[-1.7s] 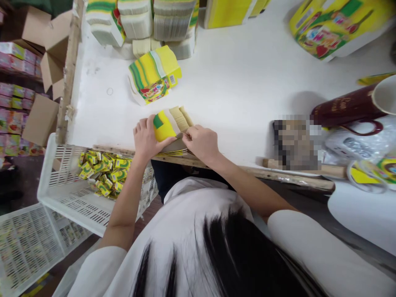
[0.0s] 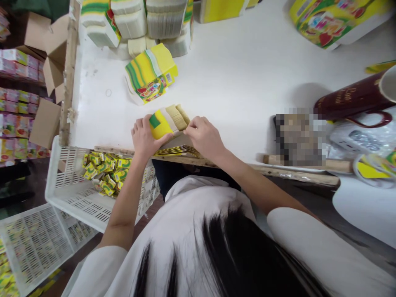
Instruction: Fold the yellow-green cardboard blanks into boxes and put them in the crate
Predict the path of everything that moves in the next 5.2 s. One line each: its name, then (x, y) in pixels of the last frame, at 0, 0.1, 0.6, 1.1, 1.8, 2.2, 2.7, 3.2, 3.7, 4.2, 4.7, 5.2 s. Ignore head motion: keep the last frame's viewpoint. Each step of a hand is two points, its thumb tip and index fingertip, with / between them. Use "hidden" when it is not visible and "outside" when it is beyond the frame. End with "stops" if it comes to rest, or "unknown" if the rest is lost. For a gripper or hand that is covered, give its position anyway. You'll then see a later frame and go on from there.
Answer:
right hand: (189, 130)/(185, 135) (188, 129)/(184, 134) (185, 131)/(182, 129) (182, 131)/(181, 130) (169, 138)/(173, 146) (185, 132)/(182, 135) (186, 128)/(180, 125) (188, 129)/(181, 131) (183, 128)/(181, 125) (179, 129)/(178, 131) (170, 135)/(174, 141) (187, 131)/(184, 135)

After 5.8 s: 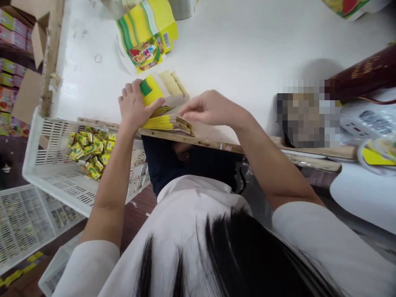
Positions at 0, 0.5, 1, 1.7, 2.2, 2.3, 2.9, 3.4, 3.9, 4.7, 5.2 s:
left hand: (162, 99)/(147, 82) (161, 98)/(147, 79) (162, 99)/(144, 81) (160, 101)/(142, 85) (157, 99)/(140, 83) (157, 97)/(141, 84) (155, 93)/(141, 83) (155, 93)/(141, 84) (155, 94)/(141, 83) (150, 91)/(140, 84) (151, 91)/(141, 85)
right hand: (184, 115)/(179, 116) (184, 102)/(179, 104) (182, 100)/(177, 101) (171, 97)/(172, 98) (162, 103)/(166, 112) (165, 102)/(169, 107) (181, 102)/(172, 101) (178, 98)/(177, 103) (172, 94)/(174, 95) (171, 96)/(172, 102) (176, 96)/(169, 93)

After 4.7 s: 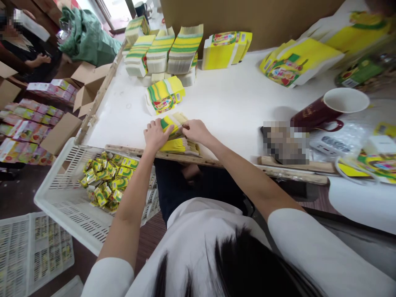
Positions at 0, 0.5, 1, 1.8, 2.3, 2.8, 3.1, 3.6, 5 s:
right hand: (183, 128)/(184, 132) (188, 128)/(182, 126) (188, 127)/(185, 129) (172, 136)/(174, 139) (191, 135)/(186, 137) (190, 125)/(185, 123) (188, 126)/(186, 125) (182, 125)/(183, 128) (184, 123)/(181, 124)

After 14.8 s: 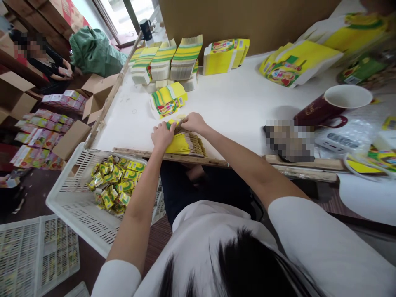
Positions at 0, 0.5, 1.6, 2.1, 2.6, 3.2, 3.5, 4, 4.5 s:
right hand: (182, 126)/(183, 127) (193, 139)/(189, 141) (187, 123)/(183, 123) (185, 121)/(183, 121) (175, 129)/(174, 128) (187, 127)/(183, 128) (188, 131)/(187, 134) (191, 120)/(188, 122) (186, 121)/(185, 117)

